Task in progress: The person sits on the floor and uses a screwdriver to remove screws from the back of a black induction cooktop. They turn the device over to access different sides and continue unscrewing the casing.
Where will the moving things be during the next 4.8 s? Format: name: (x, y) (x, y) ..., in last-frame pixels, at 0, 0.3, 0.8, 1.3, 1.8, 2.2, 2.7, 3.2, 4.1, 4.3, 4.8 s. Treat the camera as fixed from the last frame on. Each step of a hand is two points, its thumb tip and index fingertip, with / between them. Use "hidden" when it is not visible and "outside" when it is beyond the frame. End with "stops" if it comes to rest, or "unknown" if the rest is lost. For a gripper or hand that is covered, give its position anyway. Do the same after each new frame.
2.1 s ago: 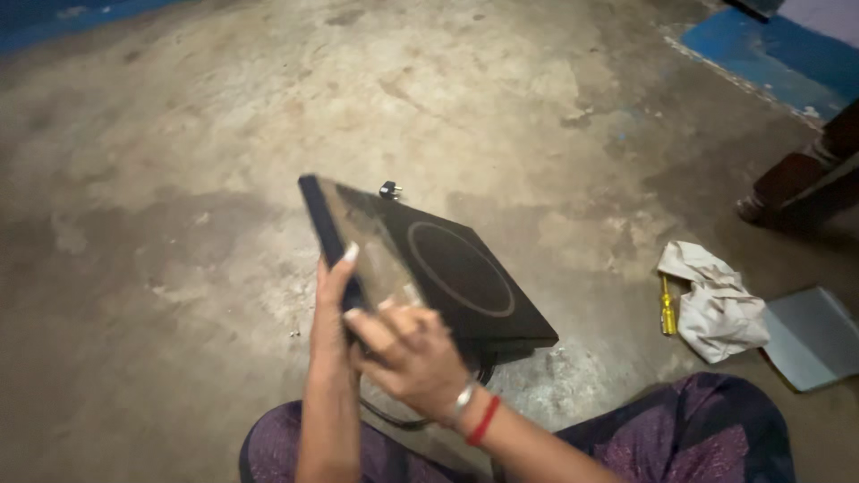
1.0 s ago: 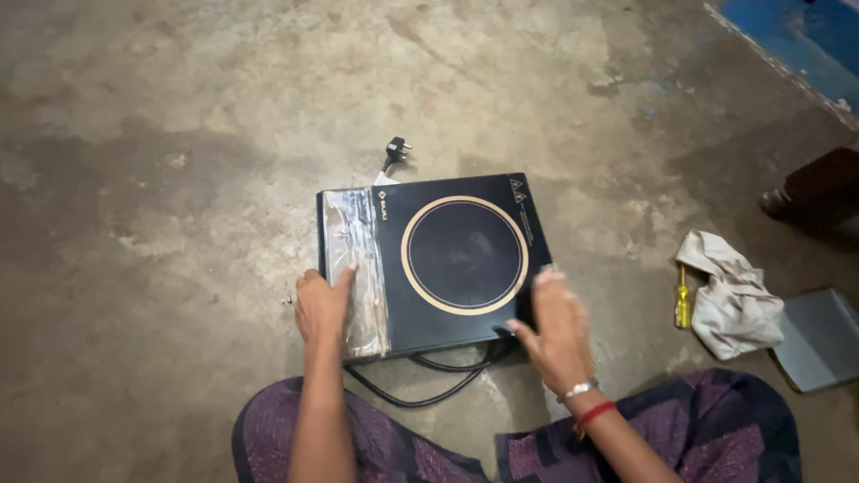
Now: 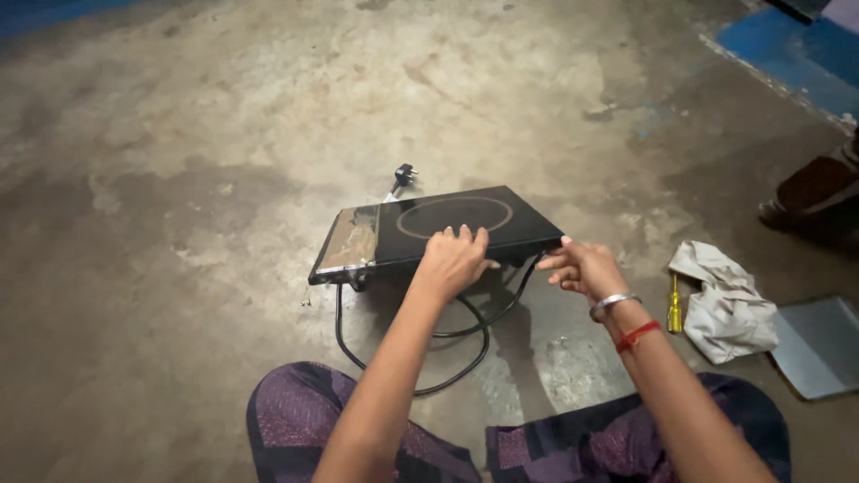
black induction cooktop: (432, 239) (430, 245) (421, 242) (409, 235) (421, 224) (413, 227) (408, 238) (406, 241) (402, 244) stops
yellow screwdriver: (674, 306) (674, 306) (674, 306) (660, 306) (576, 234) (549, 204) (539, 199) (541, 202) (524, 201) (517, 202) (512, 197)
left hand: (493, 265)/(475, 236) (494, 250)/(469, 225) (482, 183)/(446, 181) (475, 209)/(426, 155) (490, 216)/(446, 144) (482, 220)/(438, 148) (479, 221)/(435, 151) stops
right hand: (566, 236)/(551, 254) (569, 243)/(554, 243) (637, 292)/(654, 280) (651, 318)/(665, 326) (586, 256)/(574, 246) (544, 214)/(543, 205) (541, 208)/(541, 198) (546, 213)/(545, 202) (534, 218)/(529, 196) (533, 226)/(525, 195) (526, 209)/(524, 191)

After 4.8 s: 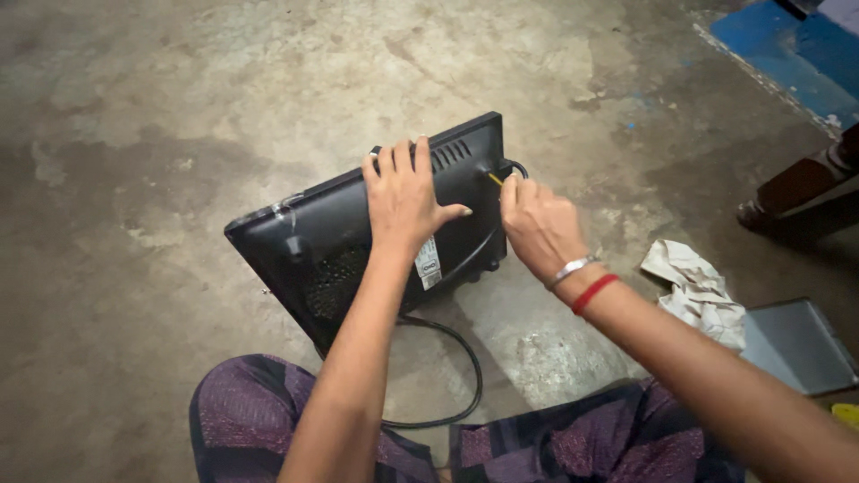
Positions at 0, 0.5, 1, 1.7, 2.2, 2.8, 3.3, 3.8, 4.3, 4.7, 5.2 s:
black induction cooktop: (378, 235) (375, 239) (376, 241) (377, 243) (378, 242) (379, 241) (378, 245) (379, 244) (378, 244) (378, 243) (431, 285)
yellow screwdriver: (501, 185) (504, 188) (499, 189) (501, 190) (501, 190) (499, 190) (508, 205) (504, 191) (509, 197) (586, 243) (584, 278)
left hand: (466, 212)/(418, 137) (463, 216)/(416, 144) (464, 217)/(415, 147) (465, 219)/(417, 147) (465, 219)/(420, 147) (465, 219)/(420, 147) (466, 220)/(418, 148) (464, 220)/(418, 149) (464, 220)/(414, 149) (467, 219)/(419, 146) (512, 265)/(494, 208)
right hand: (515, 200)/(514, 179) (506, 175)/(502, 187) (499, 200)/(513, 204) (510, 204)/(518, 203) (509, 206)/(520, 206) (503, 200)/(517, 202) (504, 201)/(517, 211) (507, 199)/(523, 202) (513, 213)/(527, 219) (577, 246)/(594, 250) (595, 278)/(575, 264)

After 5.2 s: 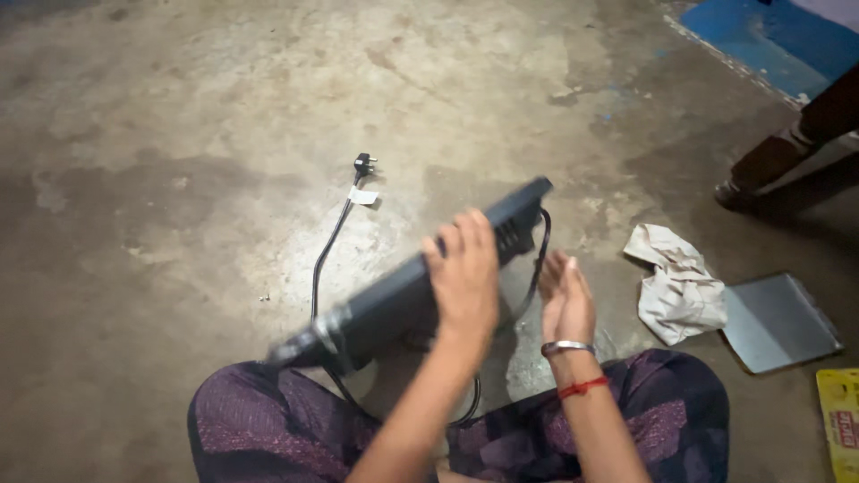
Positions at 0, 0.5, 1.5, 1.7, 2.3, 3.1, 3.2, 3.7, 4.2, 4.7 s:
black induction cooktop: (413, 286) (418, 292) (402, 265) (393, 245) (378, 236) (353, 213) stops
yellow screwdriver: (565, 270) (567, 299) (567, 299) (567, 299) (570, 301) (519, 249) (516, 245) (480, 231) (493, 197) (481, 185)
left hand: (490, 262)/(468, 208) (498, 305)/(505, 268) (464, 292)/(469, 259) (449, 240)/(440, 207) (424, 190)/(415, 173) (424, 211)/(373, 128) stops
right hand: (576, 269)/(557, 257) (636, 272)/(599, 266) (614, 276)/(585, 276) (610, 278)/(584, 279) (564, 315)/(578, 307) (539, 280)/(518, 256) (533, 274)/(513, 253) (485, 249)/(475, 251) (494, 201)/(497, 192) (481, 185)/(486, 180)

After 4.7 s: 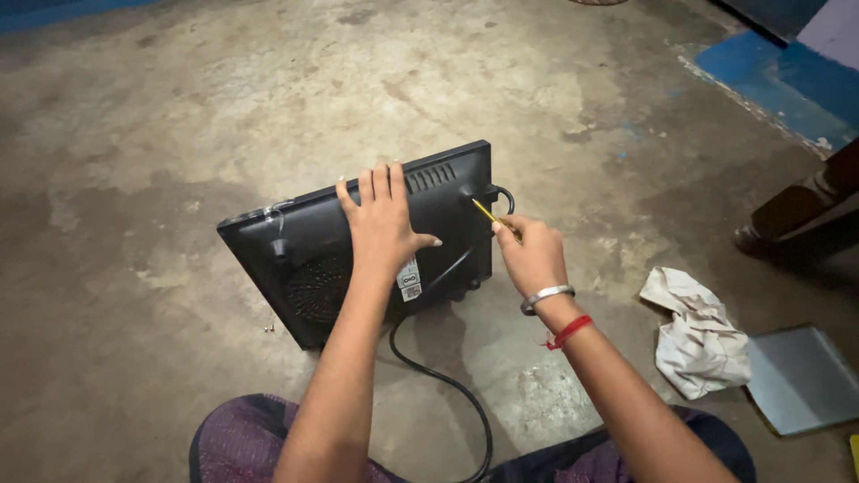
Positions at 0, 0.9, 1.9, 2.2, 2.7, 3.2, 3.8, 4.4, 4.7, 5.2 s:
black induction cooktop: (369, 246) (361, 247) (360, 245) (362, 245) (364, 251) (360, 254) (362, 263) stops
yellow screwdriver: (498, 223) (488, 215) (493, 215) (487, 211) (478, 204) (488, 213) (497, 226) (487, 216) (493, 213) (515, 239)
left hand: (437, 244)/(394, 164) (435, 245)/(394, 165) (436, 245)/(395, 164) (435, 246)/(393, 164) (439, 246)/(392, 167) (439, 245)/(388, 171) (448, 234)/(391, 187) (447, 233)/(394, 183) (447, 233)/(394, 183) (440, 224)/(390, 183)
right hand: (497, 223)/(502, 217) (491, 223)/(495, 225) (498, 219)/(500, 216) (493, 213)/(498, 210) (491, 215)/(493, 206) (488, 201)/(487, 209) (499, 218)/(493, 232) (489, 223)/(496, 219) (500, 216)/(503, 221) (518, 247)/(523, 240)

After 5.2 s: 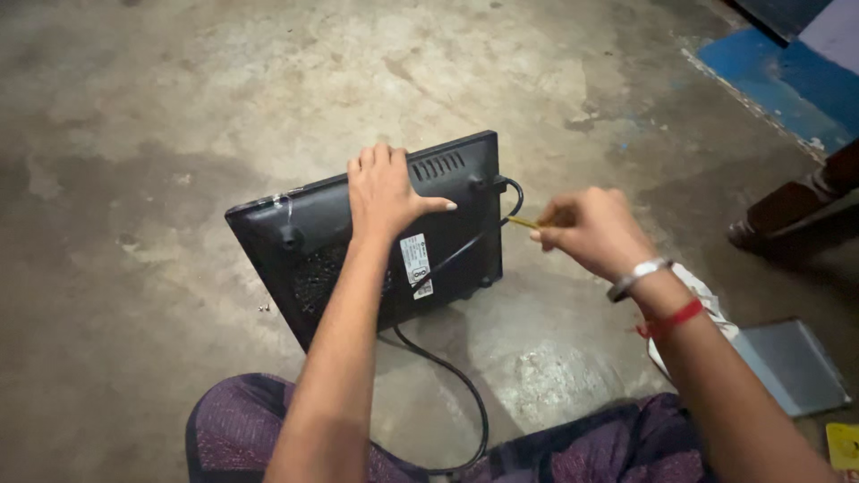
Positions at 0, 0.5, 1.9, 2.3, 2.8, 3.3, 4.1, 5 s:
black induction cooktop: (376, 240) (416, 283) (438, 338) stops
yellow screwdriver: (534, 225) (564, 263) (558, 256) (555, 255) (556, 251) (556, 253) (554, 261) (552, 263)
left hand: (452, 206)/(402, 161) (470, 242)/(443, 209) (517, 276)/(506, 271) (554, 322)/(506, 266) (531, 287)/(512, 276) (572, 335)/(506, 278) (536, 315)/(553, 315) (488, 276)/(447, 250)
right hand: (535, 233)/(539, 227) (562, 273)/(565, 265) (557, 259)/(560, 249) (554, 256)/(558, 246) (553, 251)/(557, 242) (551, 255)/(556, 246) (552, 265)/(556, 257) (547, 263)/(553, 258)

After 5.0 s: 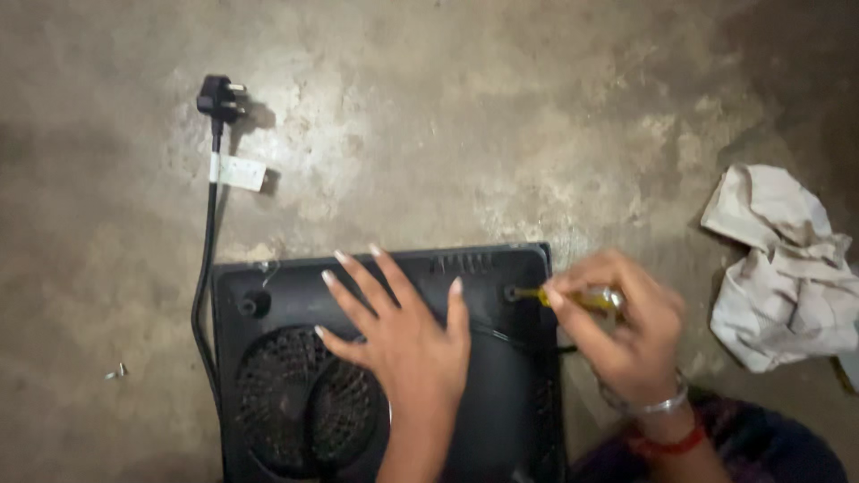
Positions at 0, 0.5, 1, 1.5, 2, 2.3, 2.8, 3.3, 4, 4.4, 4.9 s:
yellow screwdriver: (569, 297) (610, 306) (562, 303) hidden hidden hidden hidden hidden hidden hidden hidden
left hand: (452, 288)/(371, 254) (434, 310)/(403, 258) (440, 302)/(403, 257) (440, 290)/(401, 252) (449, 297)/(407, 257) (448, 301)/(409, 260) (452, 296)/(410, 255) stops
right hand: (560, 292)/(573, 288) (606, 295)/(627, 300) (546, 290)/(565, 284) (532, 293)/(551, 281) (536, 324)/(547, 318) (538, 270)/(546, 257) (559, 312)/(567, 305) (547, 284)/(565, 265) (577, 297)/(575, 270) (582, 318)/(592, 313) (534, 284)/(571, 278)

